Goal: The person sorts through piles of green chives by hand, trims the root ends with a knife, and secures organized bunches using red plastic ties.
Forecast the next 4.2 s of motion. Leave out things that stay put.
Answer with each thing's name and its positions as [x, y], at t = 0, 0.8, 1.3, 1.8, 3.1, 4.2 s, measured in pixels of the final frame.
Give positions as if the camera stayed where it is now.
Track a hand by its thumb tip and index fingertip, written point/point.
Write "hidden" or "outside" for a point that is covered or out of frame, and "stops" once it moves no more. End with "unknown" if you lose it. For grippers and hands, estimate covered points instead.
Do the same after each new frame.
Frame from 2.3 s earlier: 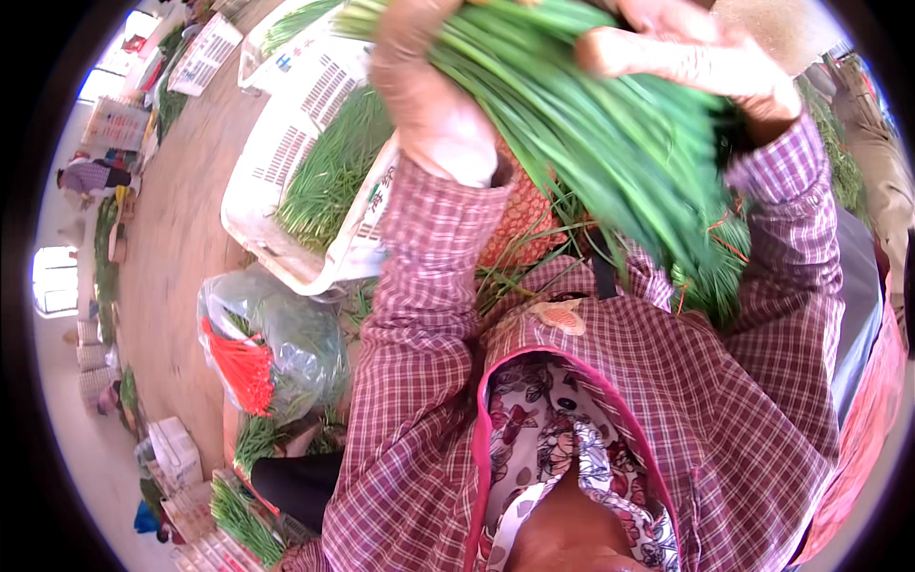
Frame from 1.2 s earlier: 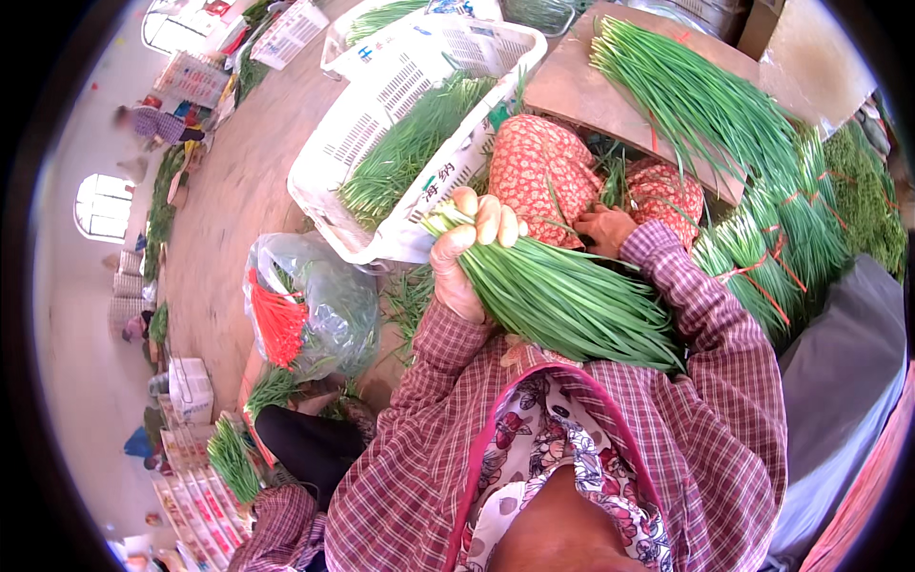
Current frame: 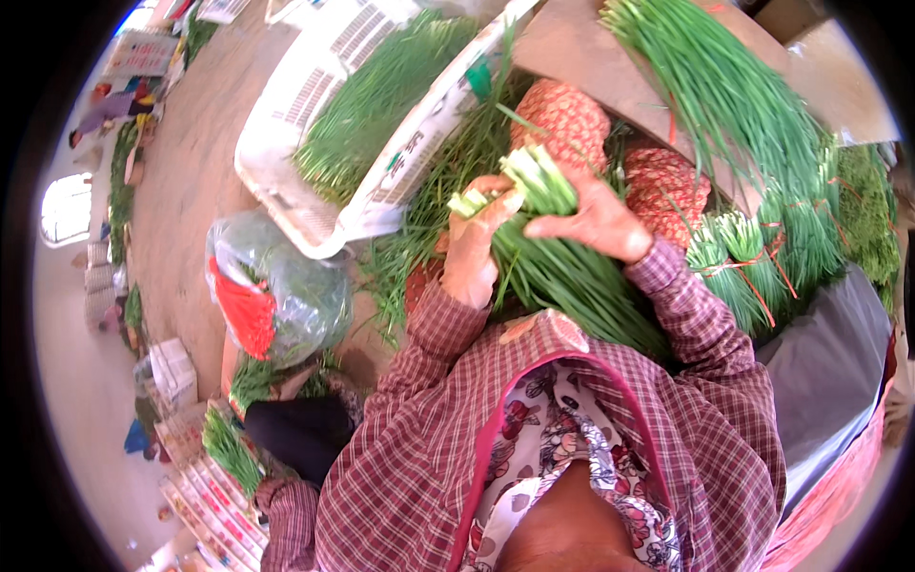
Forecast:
large bundle of green chives: [708, 79] [708, 79] [708, 79] [708, 79] [723, 71] [741, 77]
loose bunch of green chives: [550, 272] [547, 261] [577, 273] [582, 258] stops
small handful of green chives: [572, 229] [581, 227] [790, 224] [770, 52] hidden hidden
red plastic tie: [672, 126] [672, 126] [672, 126] [672, 126] [672, 126] [676, 100]
left hand: [511, 199]/[507, 186] [525, 191]/[525, 181] [502, 197]/[508, 185] [610, 96]/[621, 16] [671, 61]/[719, 27] [680, 51]/[715, 21]
right hand: [528, 228]/[526, 169] [535, 214]/[532, 171] [813, 153]/[807, 139] [729, 1]/outside [719, 59]/[732, 29] [695, 122]/[685, 109]

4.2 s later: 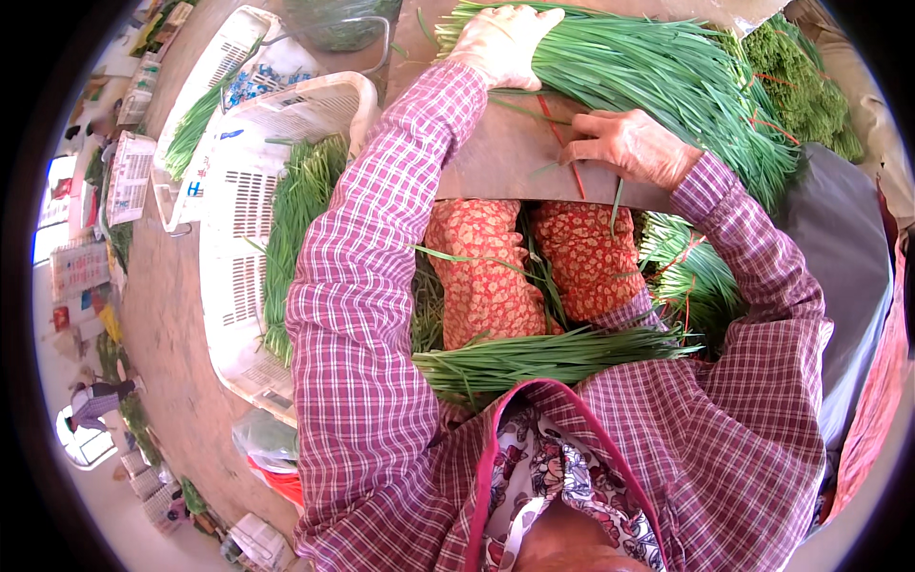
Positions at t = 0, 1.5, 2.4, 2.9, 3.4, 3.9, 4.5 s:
large bundle of green chives: [615, 64] [621, 60] [629, 72] [626, 68] [625, 85] stops
red plastic tie: [559, 140] [513, 41] [509, 73] [526, 66] [537, 99] stops
left hand: [538, 75]/[555, 12] [521, 73]/[524, 26] [546, 7]/[523, 0] [535, 23]/[529, 19] [520, 54]/[517, 51] [530, 54]/[525, 49] [556, 107]/[525, 48]
right hand: [590, 156]/[573, 149] [503, 49]/[515, 38] [535, 35]/[540, 22] [548, 36]/[559, 32] [533, 58]/[549, 58] stops

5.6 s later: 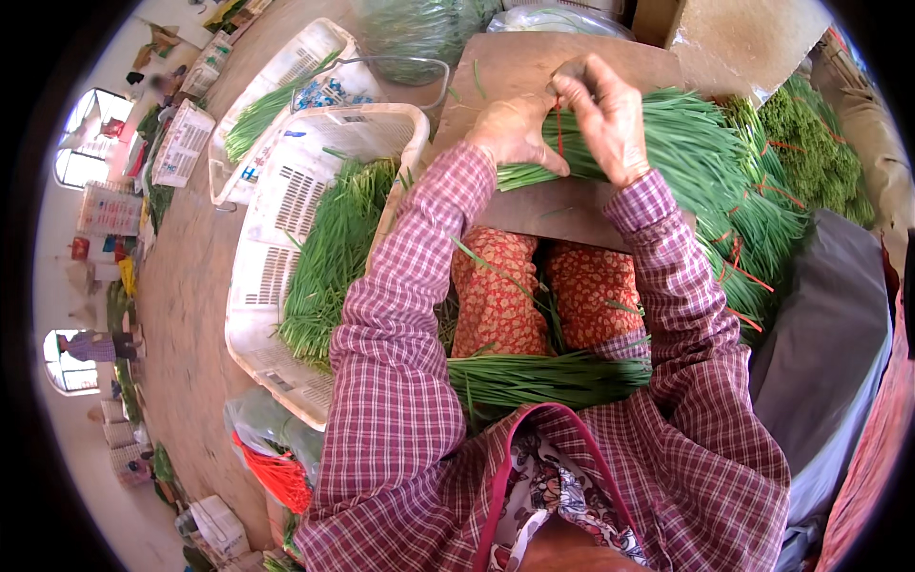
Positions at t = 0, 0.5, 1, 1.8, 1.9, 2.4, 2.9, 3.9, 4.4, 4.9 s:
large bundle of green chives: [643, 140] [644, 159] [638, 145] [649, 152] [643, 148] [594, 122] [462, 70] [538, 33] [582, 59] [618, 117]
red plastic tie: [559, 129] [564, 155] [565, 100] [563, 131] [556, 127] [560, 107] [497, 111] [574, 75] [574, 109] [588, 138]
left hand: [563, 175]/[553, 108] [576, 121]/[554, 104] [560, 118]/[557, 119] [557, 116]/[548, 117] [548, 114]/[538, 107] [398, 145]/[449, 149] [407, 51]/[447, 31] [567, 73]/[562, 43] [610, 47]/[602, 23] [543, 202]/[531, 94]
right hand: [560, 81]/[568, 81] [550, 65]/[551, 71] [566, 50]/[562, 54] [559, 99]/[562, 96] [552, 94]/[555, 93] [577, 50]/[557, 50] [532, 60]/[513, 67] [612, 50]/[590, 43] [599, 97]/[581, 93] [578, 88]/[569, 92]

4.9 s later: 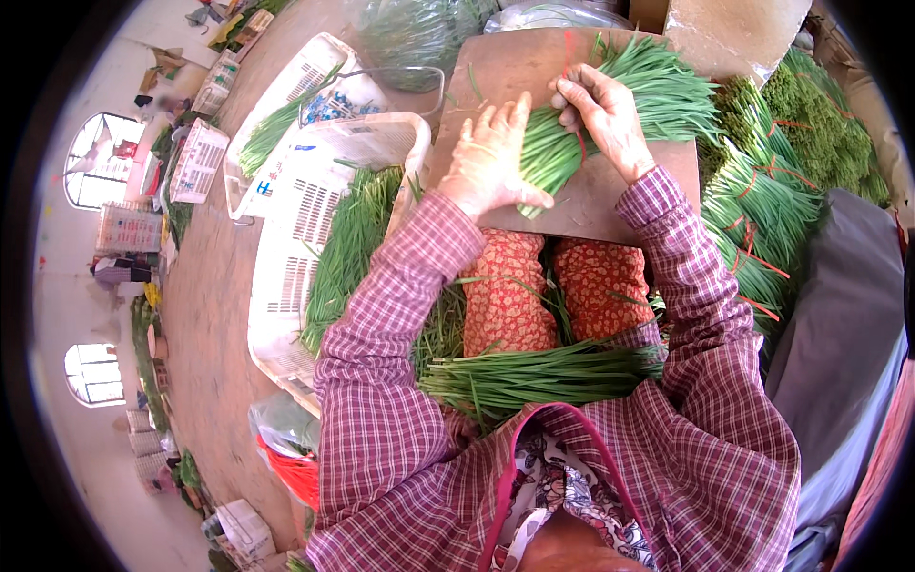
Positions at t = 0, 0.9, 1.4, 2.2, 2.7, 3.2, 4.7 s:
large bundle of green chives: [608, 107] [616, 113] [629, 116] [621, 122] [595, 93] [370, 129] [313, 241]
red plastic tie: [579, 132] [550, 116] [550, 121] [534, 136] [541, 146] [404, 213] [391, 301]
left hand: [542, 199]/[520, 93] [532, 161]/[522, 102] [558, 173]/[531, 121] [560, 148]/[539, 120] [547, 148]/[514, 107] [346, 238]/[356, 163] [329, 306]/[331, 259]
right hand: [562, 83]/[556, 88] [519, 64]/[519, 58] [534, 64]/[525, 65] [544, 145]/[537, 139] [588, 168]/[594, 153] [403, 191]/[409, 162] [314, 309]/[317, 307]

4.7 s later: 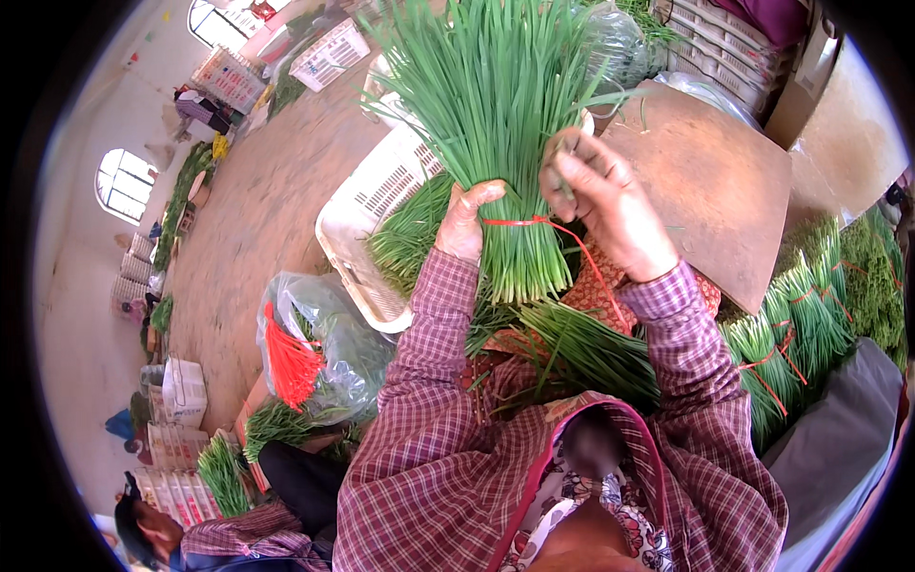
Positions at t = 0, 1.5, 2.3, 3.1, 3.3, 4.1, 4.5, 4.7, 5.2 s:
large bundle of green chives: [508, 136] [511, 145] [509, 149] [499, 152] [500, 150] [501, 146] [493, 143] [475, 123] [585, 108]
red plastic tie: [540, 220] [526, 260] [526, 263] [518, 262] [517, 263] [520, 269] [521, 237] [517, 195] [581, 179]
left hand: [495, 190]/[502, 162] [493, 229]/[499, 174] [492, 230]/[505, 179] [478, 230]/[492, 190] [480, 231]/[493, 188] [487, 236]/[500, 185] [465, 203]/[481, 185] [457, 169]/[472, 165] [547, 144]/[533, 101]
right hand: [561, 154]/[548, 161] [590, 78]/[592, 55] [577, 96]/[587, 78] [656, 61]/[650, 49] [625, 55]/[613, 38] [578, 95]/[588, 89] [700, 61]/[680, 54] [631, 184]/[634, 170] [607, 155]/[572, 159]

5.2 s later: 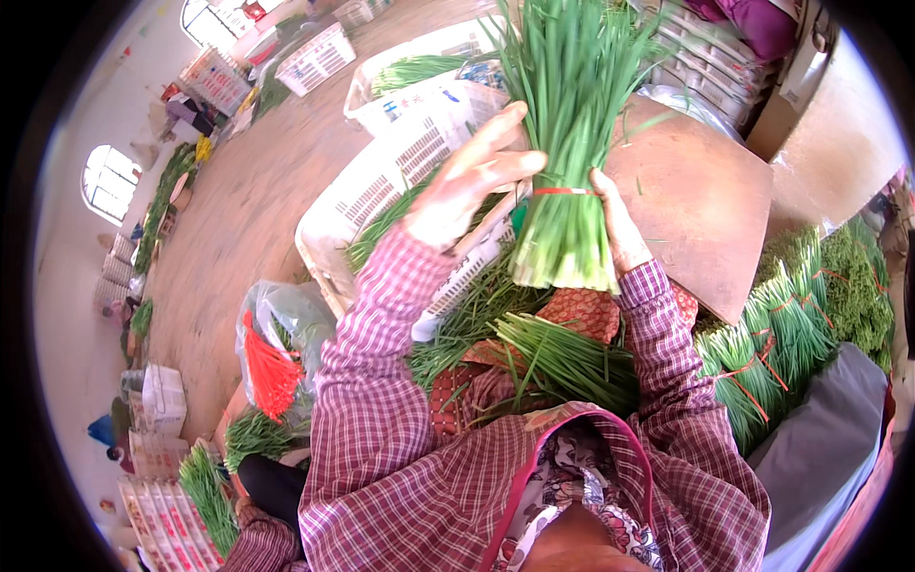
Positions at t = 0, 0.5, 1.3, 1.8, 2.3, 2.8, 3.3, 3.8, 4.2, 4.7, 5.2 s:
large bundle of green chives: [569, 122] [562, 163] [567, 193] [564, 212] [602, 217] [711, 198] [813, 367] [715, 388] [693, 387] stops
loose bunch of green chives: [569, 360] [569, 360] [569, 360] [569, 360] [569, 360] [569, 360] [569, 360] [569, 360] [569, 360] [546, 352] [574, 325]
red plastic tie: [563, 192] [589, 235] [592, 265] [605, 293] [624, 301] [669, 267] [796, 338] [698, 375] stops
left hand: [531, 159]/[518, 114] [515, 226]/[521, 232] [518, 150]/[526, 120] [482, 99]/[484, 89] [402, 79]/[389, 77] [664, 178]/[677, 155] [827, 283]/[827, 219] [491, 269]/[493, 240] [440, 356]/[449, 366] [519, 342]/[519, 304] [468, 279]/[515, 260]
right hand: [590, 169]/[555, 172] [616, 195]/[562, 198] [623, 221]/[557, 220] [629, 236]/[566, 231] [651, 257]/[603, 251] [667, 251]/[684, 176] [811, 374]/[810, 348] [739, 357]/[735, 360] [577, 354]/[598, 297] [545, 382]/[573, 315] [576, 364]/[577, 330]

